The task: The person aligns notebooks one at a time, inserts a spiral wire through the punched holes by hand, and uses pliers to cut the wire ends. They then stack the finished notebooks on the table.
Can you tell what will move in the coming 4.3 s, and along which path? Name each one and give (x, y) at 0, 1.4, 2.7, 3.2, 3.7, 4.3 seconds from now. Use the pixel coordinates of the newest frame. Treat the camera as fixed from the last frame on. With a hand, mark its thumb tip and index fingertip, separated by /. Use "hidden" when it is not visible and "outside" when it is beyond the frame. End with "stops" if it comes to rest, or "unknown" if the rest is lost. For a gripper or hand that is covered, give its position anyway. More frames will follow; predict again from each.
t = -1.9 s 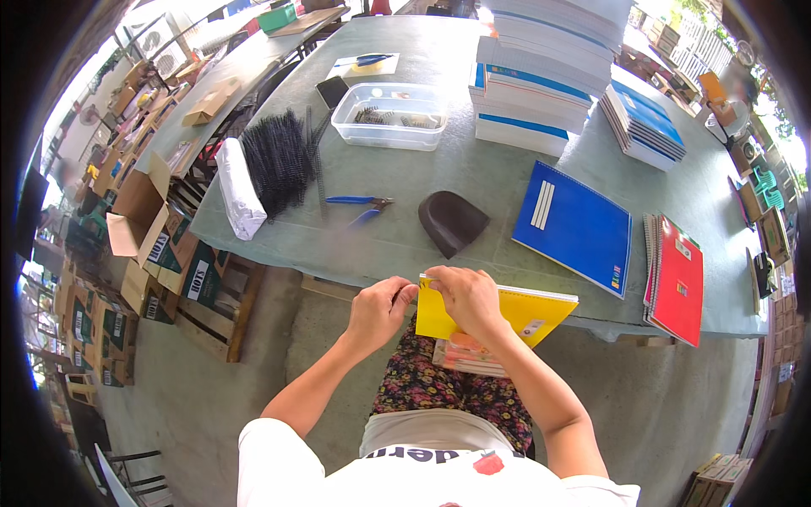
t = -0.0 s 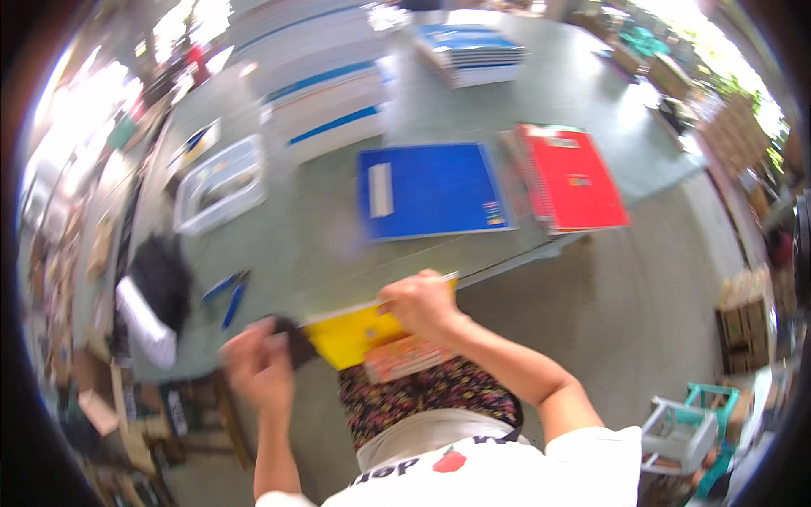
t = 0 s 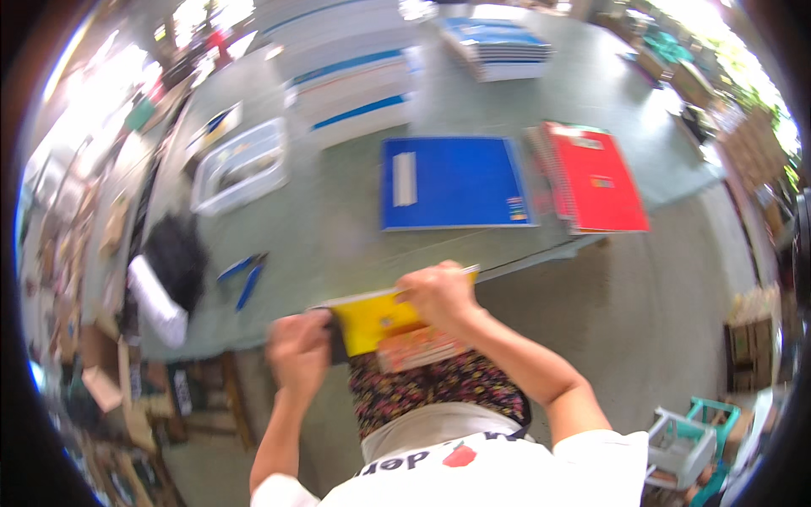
yellow notebook: (387, 317) (398, 304) (394, 308) (399, 312) (392, 317) (408, 308)
dark rounded rubber pad: (329, 336) (329, 342) (369, 337) (384, 346) (353, 301) (382, 322)
black spiral wire: hidden hidden (302, 307) (348, 304) (396, 295) (370, 291)
left hand: (310, 337)/(302, 324) (311, 334)/(308, 313) (343, 319)/(342, 302) (371, 334)/(373, 318) (341, 306)/(324, 287) (382, 334)/(384, 318)
right hand: (402, 296)/(402, 293) outside (443, 282)/(442, 265) (446, 303)/(445, 287) (441, 302)/(438, 289) (436, 298)/(433, 290)

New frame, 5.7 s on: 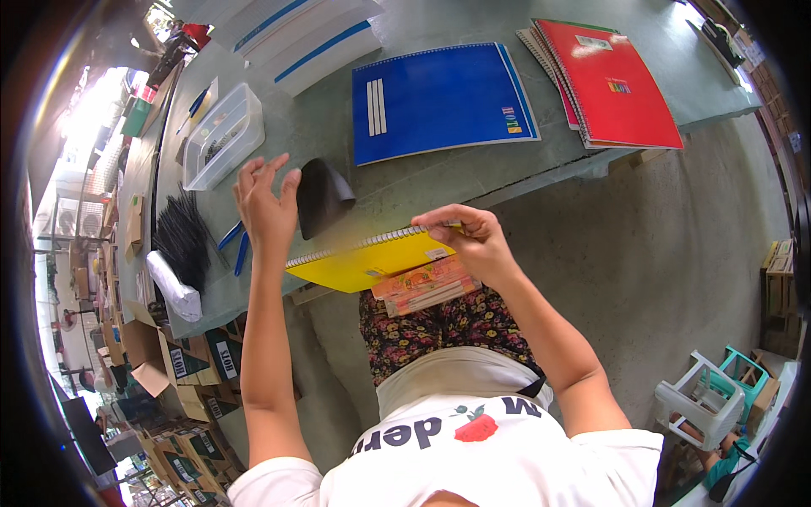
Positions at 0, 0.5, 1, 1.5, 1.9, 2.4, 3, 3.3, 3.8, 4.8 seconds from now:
yellow notebook: (374, 260) (353, 261) (350, 267) (372, 252) (386, 242) (358, 265) (355, 268) (388, 241) (361, 257) (601, 78)
blue-handled cutting pliers: (237, 241) (237, 241) (237, 241) (244, 231) (250, 224) (300, 285) (300, 287) (301, 297) (261, 287) (258, 226)
black spiral wire: (367, 242) (352, 243) (346, 250) (356, 229) (364, 224) (358, 228) (361, 227) (368, 226) (348, 234) (568, 87)
left hand: (300, 176)/(291, 161) (453, 231)/(446, 212) (452, 237)/(453, 226) (279, 230)/(269, 186) (261, 242)/(257, 236) (308, 292)/(318, 286) (312, 291)/(310, 296) (302, 280)/(326, 285) (274, 287)/(280, 275) (273, 229)/(254, 217)
right hand: (429, 231)/(421, 226) (445, 242)/(439, 239) (453, 250)/(449, 250) (440, 203)/(435, 175) (313, 257)/(305, 245) (307, 256)/(290, 257) (308, 260)/(301, 258) (312, 258)/(316, 248) (204, 167)/(208, 146) (636, 104)/(649, 88)

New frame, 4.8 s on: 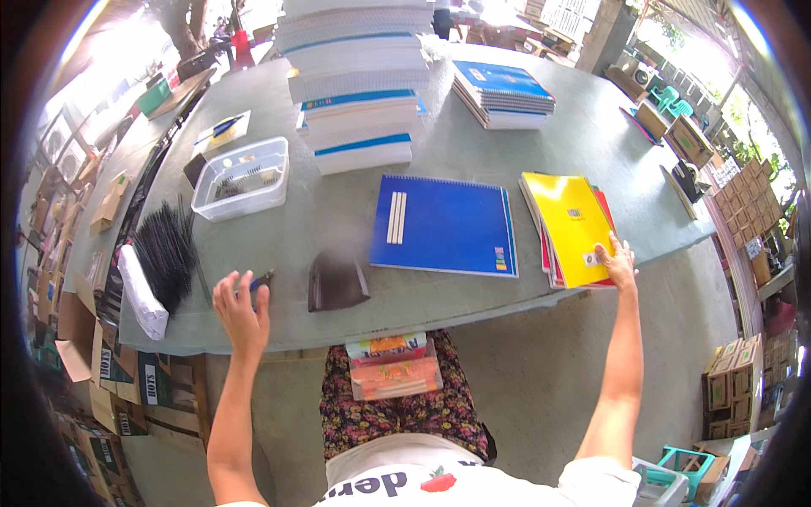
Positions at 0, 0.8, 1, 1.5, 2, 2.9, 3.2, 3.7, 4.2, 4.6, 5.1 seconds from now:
dark blue notebook: (444, 226) (423, 280) (421, 301) (389, 266) (389, 311) (391, 312) (382, 318) stops
light blue notebook: hidden (441, 218) (465, 259) (393, 310) (394, 340) (384, 343) (384, 356) (389, 343) (389, 344) (384, 344) (404, 342)
dark rounded rubber pad: (338, 279) (338, 279) (338, 279) (338, 279) (338, 279) (338, 279) (338, 279) (338, 279) (338, 279) (338, 279) (272, 300)
black spiral wire: (203, 279) (203, 279) (203, 279) (203, 279) (203, 279) (115, 341) (170, 366) (266, 393) (294, 355) (295, 347) (298, 345)
left hand: (269, 292)/(253, 274) (463, 390)/(467, 344) (447, 366)/(459, 333) (325, 337)/(321, 322) (342, 366)/(319, 338) (107, 331)/(112, 326) (182, 342)/(200, 339) (301, 355)/(301, 350) (294, 354)/(289, 347) (294, 318)/(287, 308) (284, 281)/(265, 239)
right hand: (593, 247)/(607, 232) (475, 261)/(496, 256) (497, 314)/(504, 311) (461, 319)/(461, 302) (431, 351)/(441, 333) (331, 340)/(324, 318) (347, 362)/(325, 355) (318, 350)/(315, 335) (320, 349)/(319, 341) (308, 343)/(310, 331) (342, 348)/(341, 336)

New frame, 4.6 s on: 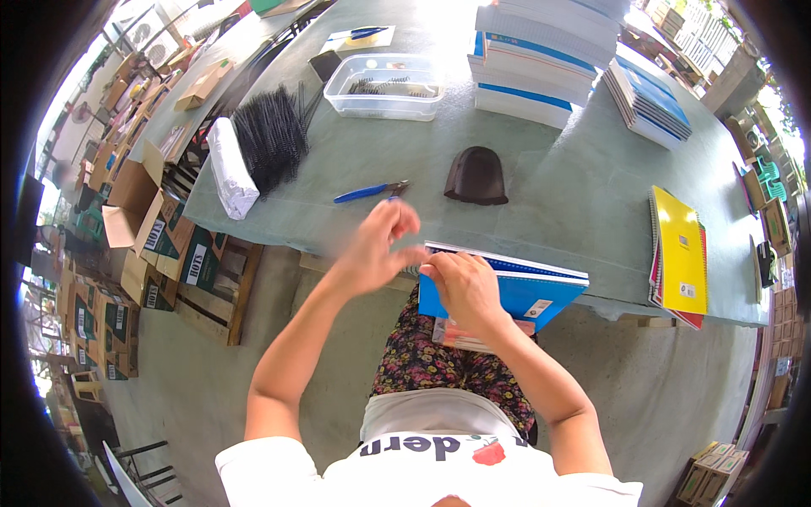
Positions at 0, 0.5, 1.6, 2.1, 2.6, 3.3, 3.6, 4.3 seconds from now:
light blue notebook: (507, 295) (519, 300) (501, 296) (510, 297) (504, 292) (475, 285) (500, 299) (499, 298)
dark rounded rubber pad: (476, 176) (426, 210) (448, 263) (489, 296) (511, 317) (523, 344) (491, 186) (491, 186)
blue-handled cutting pliers: (375, 194) (375, 194) (375, 194) (375, 194) (375, 194) (375, 194) (375, 194) (558, 281)
black spiral wire: (412, 269) (412, 267) (422, 249) (467, 261) (487, 265) (493, 270) (492, 281) (490, 274)
left hand: (423, 238)/(417, 225) (446, 194)/(443, 144) (448, 276)/(460, 260) (472, 280)/(486, 268) (507, 289)/(522, 275) (540, 304)/(554, 288) (406, 191)/(398, 160) (551, 285)/(539, 268)
right hand: (428, 268)/(434, 257) (456, 285)/(461, 272) (547, 298)/(545, 290) (547, 297)/(544, 291) (545, 293)/(542, 288) (573, 279)/(544, 286) (563, 293)/(558, 286) (554, 300)/(552, 290)

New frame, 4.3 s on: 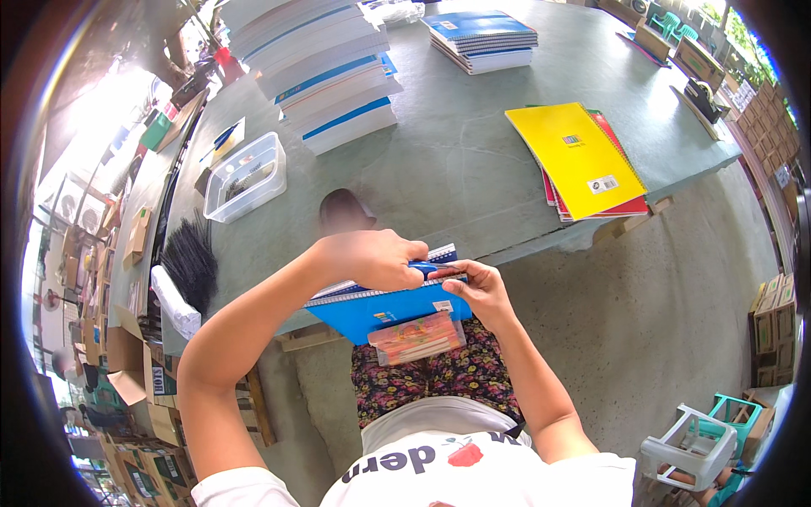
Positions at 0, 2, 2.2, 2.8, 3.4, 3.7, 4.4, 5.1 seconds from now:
dark blue notebook: (367, 289) (367, 289) (367, 289) (367, 289) (367, 289) (367, 289) (367, 289) (361, 308)
light blue notebook: (387, 309) (390, 302) (396, 298) (394, 295) (354, 319) (456, 104) (455, 145) (466, 153)
blue-handled cutting pliers: (424, 267) (303, 330) (307, 354) (303, 350) (195, 170) (255, 261) (254, 267) (254, 267)
black spiral wire: (370, 293) (390, 282) (392, 280) (393, 274) (350, 301) (398, 164) (413, 167) (425, 170)
left hand: (410, 278)/(408, 265) (323, 341)/(325, 342) (322, 343)/(333, 343) (319, 358)/(320, 359) (226, 176)/(223, 185) (270, 254)/(257, 259) (192, 232)/(192, 235) (297, 339)/(283, 300)
right hand: (443, 283)/(437, 275) (325, 311)/(310, 313) (327, 306)/(326, 298) (327, 298)/(329, 289) (392, 300)/(374, 288) (476, 46)/(482, 33) (492, 182)/(489, 166) (339, 303)/(338, 286)

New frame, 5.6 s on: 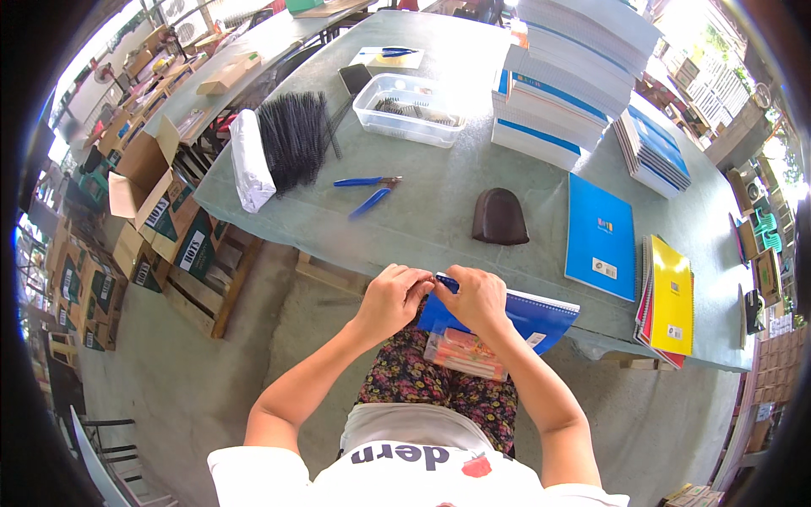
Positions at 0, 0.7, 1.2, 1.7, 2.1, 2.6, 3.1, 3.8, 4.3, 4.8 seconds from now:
dark blue notebook: (509, 317) (508, 316) (488, 315) (484, 319) (481, 324) (476, 320) (489, 316) (492, 321) (487, 327) (462, 315)
dark rounded rubber pad: (499, 217) (499, 217) (499, 217) (471, 194) (439, 288) (448, 275) (454, 281) (478, 273) (499, 283) (532, 331)
black spiral wire: (345, 302) (419, 282) (418, 254) (418, 274) (366, 259) (372, 250) hidden hidden (516, 306) (479, 282)
left hand: (426, 287)/(427, 276) (422, 279)/(417, 260) (419, 241)/(419, 233) (456, 172)/(447, 134) (411, 276)/(427, 258) (416, 261)/(426, 245) (438, 273)/(443, 261) (478, 294)/(486, 279) (490, 296)/(501, 281) (522, 309)/(540, 294)
right hand: (436, 285)/(449, 280) (435, 294)/(431, 282) (425, 281)/(428, 266) (440, 282)/(443, 272) (547, 337)/(550, 326) (538, 332)/(540, 319) (549, 325)/(548, 316) (550, 324)/(552, 316) (543, 323)/(547, 311) (567, 312)/(535, 317)

